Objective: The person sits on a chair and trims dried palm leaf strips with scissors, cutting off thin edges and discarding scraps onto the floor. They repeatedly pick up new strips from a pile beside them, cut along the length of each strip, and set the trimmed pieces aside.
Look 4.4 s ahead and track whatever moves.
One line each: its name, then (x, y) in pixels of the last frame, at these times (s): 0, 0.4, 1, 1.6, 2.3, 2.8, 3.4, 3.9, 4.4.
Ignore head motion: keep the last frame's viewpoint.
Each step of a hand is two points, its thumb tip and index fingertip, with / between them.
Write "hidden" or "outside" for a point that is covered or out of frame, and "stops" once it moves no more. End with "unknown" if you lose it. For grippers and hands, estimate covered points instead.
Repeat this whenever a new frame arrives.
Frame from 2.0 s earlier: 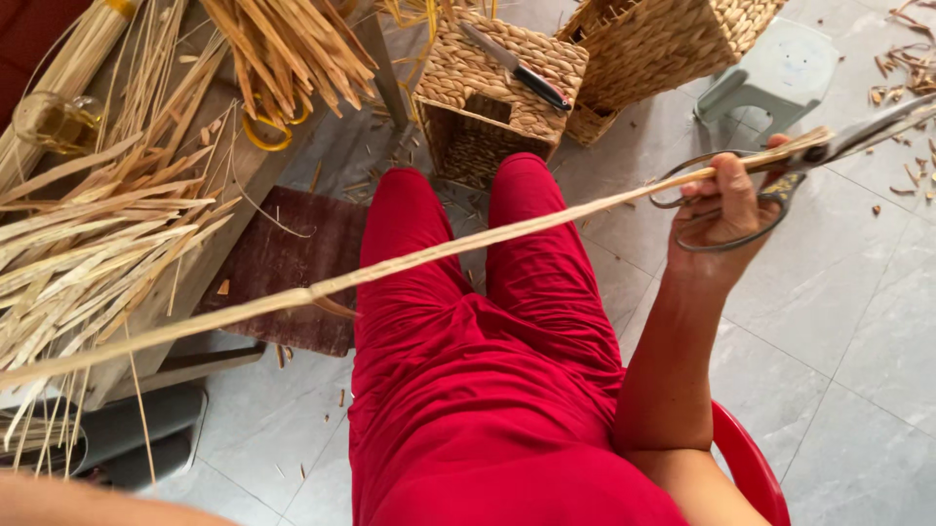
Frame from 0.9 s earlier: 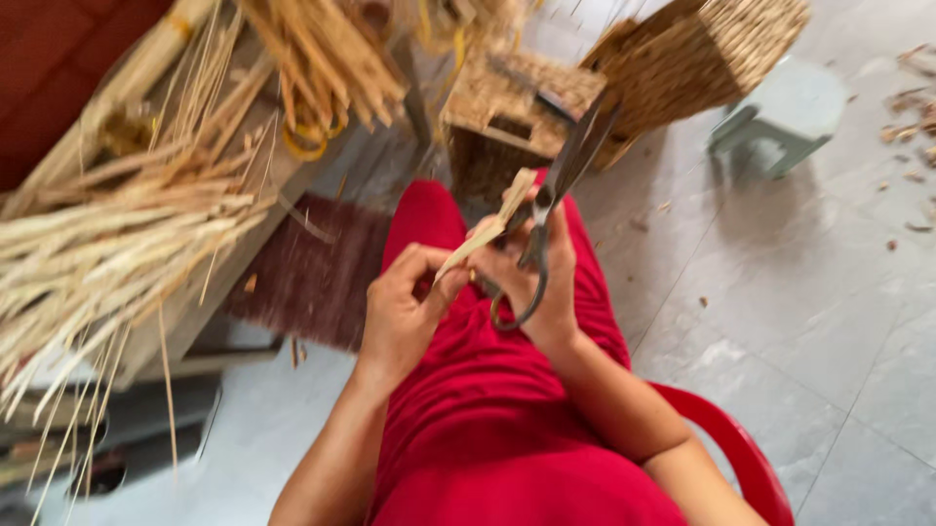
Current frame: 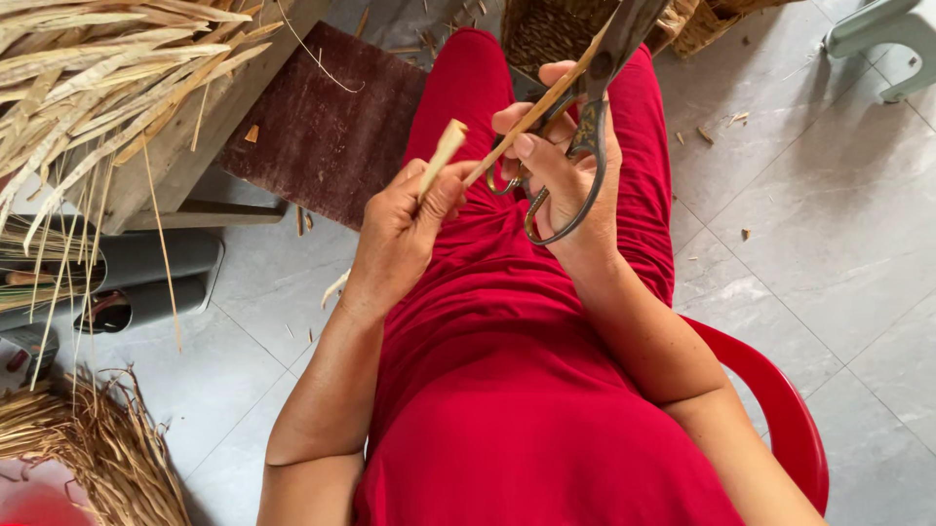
large metal scissors: (597, 80) (597, 81) (686, 2) (640, 39) (534, 126) (539, 127) (569, 113) (565, 106) (543, 140)
dried palm leaf strip: (512, 139) (526, 126) (533, 146) (539, 102) (495, 167) (507, 177) (509, 183) (520, 226) (522, 210)
dried palm leaf strip: (433, 172) (453, 184) (446, 239) (489, 155) (454, 112) (456, 115) (472, 113) (454, 93) (452, 96)
left hand: (460, 182)/(475, 168) (476, 179)/(476, 154) (466, 234)/(478, 210) (518, 161)/(502, 129) (496, 97)/(489, 106) (505, 106)/(503, 111) (516, 119)/(521, 109) (517, 125)/(530, 110) (512, 108)/(508, 93)
right hand: (521, 141)/(554, 72) (518, 125)/(561, 69) (606, 56)/(628, 14) (550, 109)/(591, 47) (487, 195)/(534, 103) (499, 207)/(534, 107) (520, 173)/(539, 116) (534, 186)/(523, 125) (519, 199)/(518, 131)

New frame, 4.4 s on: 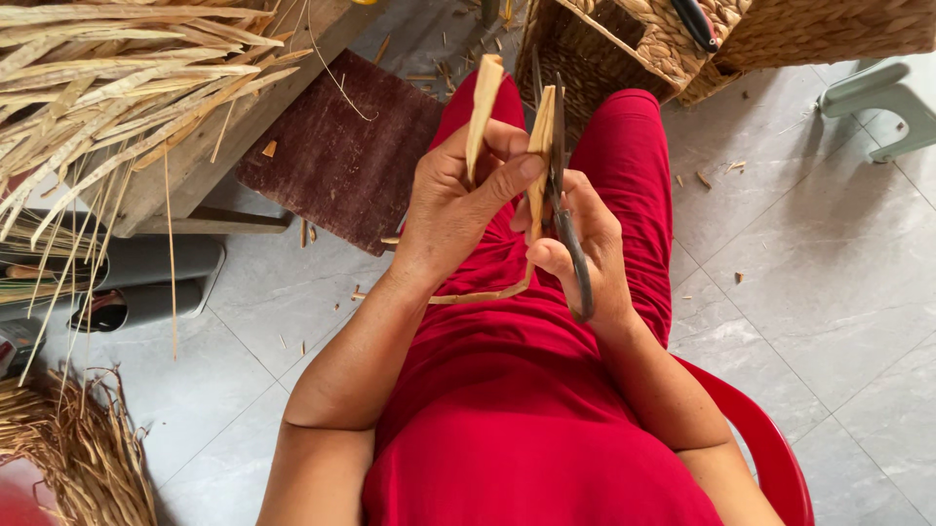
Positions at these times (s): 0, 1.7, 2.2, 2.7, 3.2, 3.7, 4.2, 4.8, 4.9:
large metal scissors: (557, 193) (600, 138) (618, 135) (673, 182) (669, 178) (662, 163) (712, 137) (661, 142) (686, 136)
dried palm leaf strip: (475, 146) hidden (339, 222) (586, 214) (592, 216) (571, 205) (569, 219) (514, 276) (513, 280)
right hand: (532, 247)/(533, 180) (590, 164)/(578, 149) (562, 191)/(589, 134) (587, 223)/(635, 162) (574, 238)/(629, 166) (563, 231)/(613, 154) (613, 180)/(650, 124) (579, 191)/(621, 141) (582, 189)/(626, 137)

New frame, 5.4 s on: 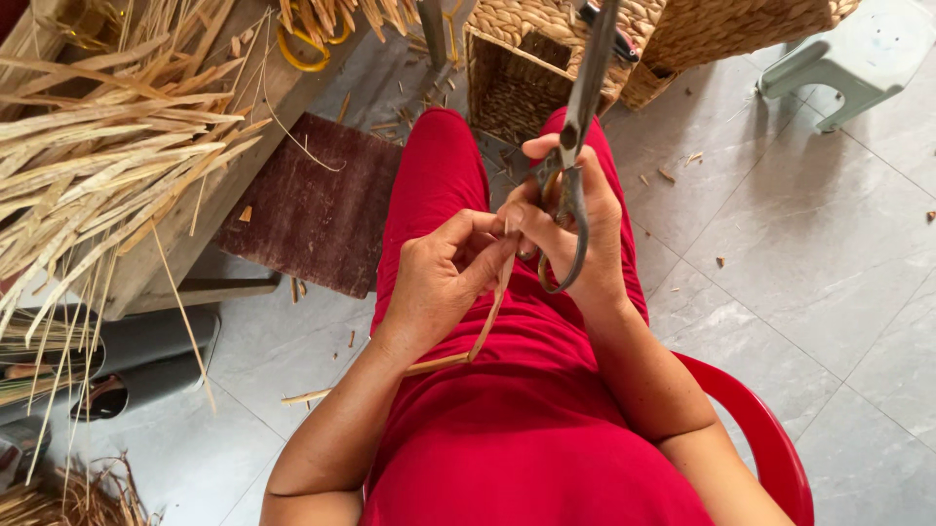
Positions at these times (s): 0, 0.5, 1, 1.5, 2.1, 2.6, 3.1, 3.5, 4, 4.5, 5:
large metal scissors: (570, 146) (493, 201) (485, 216) (506, 211) (512, 203) (489, 215) (499, 212) (556, 161) (581, 123) (560, 122) (557, 118)
dried palm leaf strip: (493, 307) (464, 285) (466, 291) (475, 290) (482, 304) (467, 278) (472, 271) (500, 181) (245, 105) hidden hidden
left hand: (508, 241)/(511, 238) (440, 193)/(442, 191) (443, 195)/(441, 195) (454, 202)/(452, 205) (470, 214)/(474, 205) (457, 186)/(451, 188) (468, 187)/(465, 187) (500, 186)/(494, 179) (212, 174)/(203, 159) (103, 98)/(46, 67) outside
right hand: (512, 202)/(535, 146) (474, 269)/(493, 186) (455, 284)/(485, 200) (481, 271)/(493, 208) (500, 274)/(484, 217) (478, 282)/(474, 204) (490, 275)/(484, 222) (512, 209)/(534, 169) (547, 144)/(561, 120) (531, 146)/(542, 126) (533, 139)/(539, 122)

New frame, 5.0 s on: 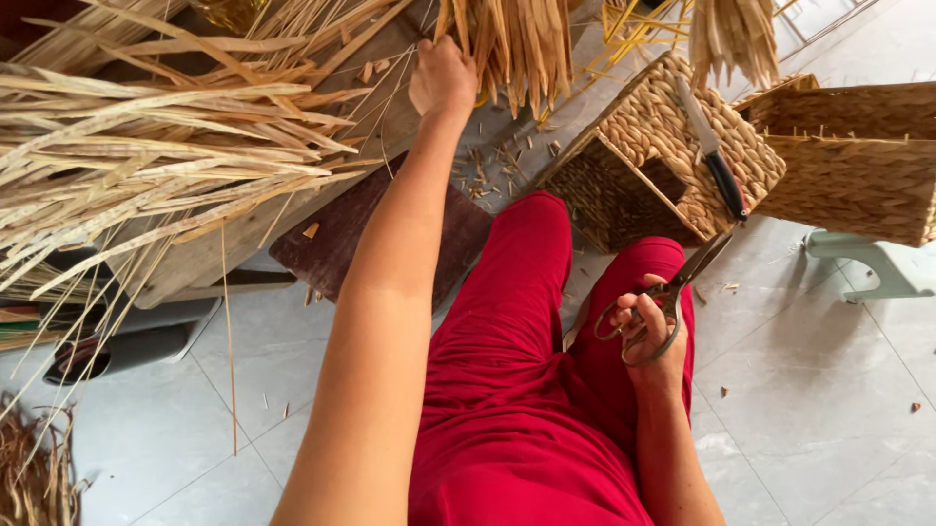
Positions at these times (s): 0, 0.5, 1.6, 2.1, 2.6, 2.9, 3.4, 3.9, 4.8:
large metal scissors: (674, 286) (668, 297) (693, 462) (825, 481) (852, 485) (823, 482) (910, 456) (930, 425) (868, 395)
dried palm leaf strip: (443, 22) (231, 56) (688, 465) (711, 480) (754, 483) (741, 472) (763, 494) (785, 415) (662, 359)
dried palm leaf strip: hidden hidden hidden hidden hidden hidden hidden (343, 272) outside
left hand: (470, 46)/(452, 50) (254, 83)/(274, 58) (666, 480)/(677, 456) (683, 481)/(695, 474) (730, 504)/(744, 494) (703, 485)/(695, 477) outside (41, 270)/(62, 269) (226, 382)/(245, 359)
right hand: (645, 298)/(651, 278) (644, 304)/(648, 286) (648, 517)/(682, 439) (709, 482)/(781, 449) (733, 480)/(817, 456) (717, 471)/(801, 459) (774, 451)/(841, 416) outside (820, 401)/(854, 360)

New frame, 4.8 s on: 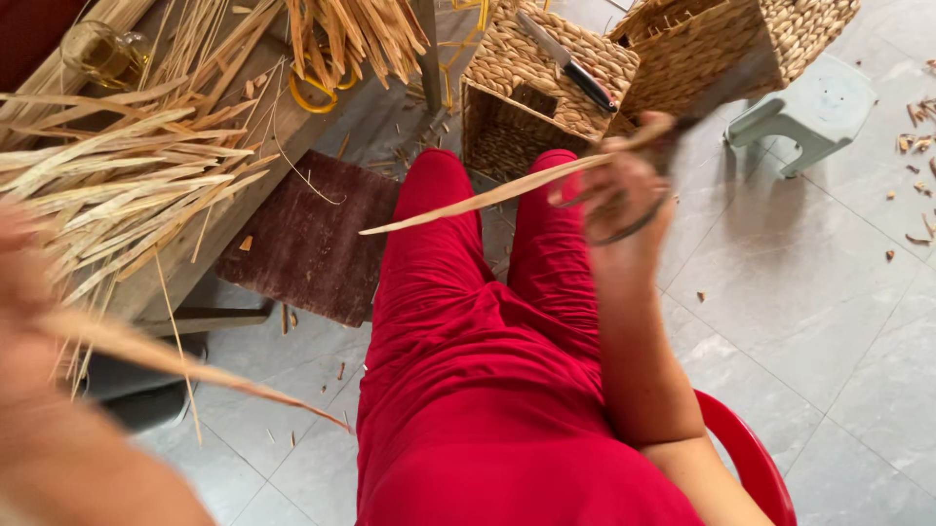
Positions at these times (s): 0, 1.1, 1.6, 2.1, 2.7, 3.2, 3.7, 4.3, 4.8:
large metal scissors: (665, 146) (616, 125) (578, 147) (506, 210) (504, 210) (526, 199) (506, 226) (510, 220) (570, 167)
dried palm leaf strip: (512, 188) (516, 220) (492, 179) (483, 225) (486, 235) (495, 261) (487, 250) (495, 254) hidden
dried palm leaf strip: (183, 365) (462, 243) (446, 199) (438, 206) (441, 219) (432, 215) (422, 212) (432, 211) (402, 236)
left hand: (63, 193)/(77, 177) (501, 248)/(499, 244) (491, 191)/(492, 186) (478, 198)/(479, 194) (478, 210)/(479, 217) (474, 219)/(498, 208) (474, 205)/(474, 200) (479, 212)/(479, 205) unknown
right hand: (629, 164)/(651, 127) (547, 166)/(583, 122) (536, 195)/(552, 146) (469, 265)/(501, 191) (487, 266)/(489, 209) (505, 262)/(486, 215) (482, 275)/(488, 214) (494, 265)/(491, 225) (560, 191)/(551, 178)

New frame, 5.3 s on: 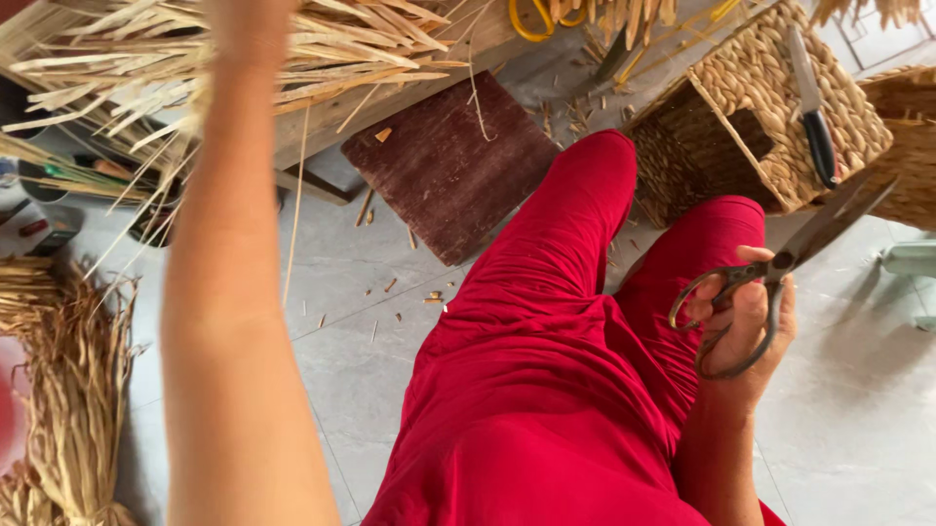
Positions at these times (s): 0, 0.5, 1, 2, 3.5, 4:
large metal scissors: (780, 263) (847, 290) (910, 327) (782, 321) (746, 306) (735, 329)
dried palm leaf strip: (564, 269) (523, 269) (730, 328) (695, 339) (713, 341) (705, 333)
left hand: outside (672, 295)/(741, 195) (730, 333)/(722, 321) (725, 292)/(714, 292) (741, 322)/(760, 305) (735, 299)/(734, 285)
right hand: (757, 286)/(744, 263) (763, 303)/(803, 273) (769, 335)/(859, 297) (721, 362)/(770, 290) (688, 349)/(710, 292) (690, 376)/(717, 299)

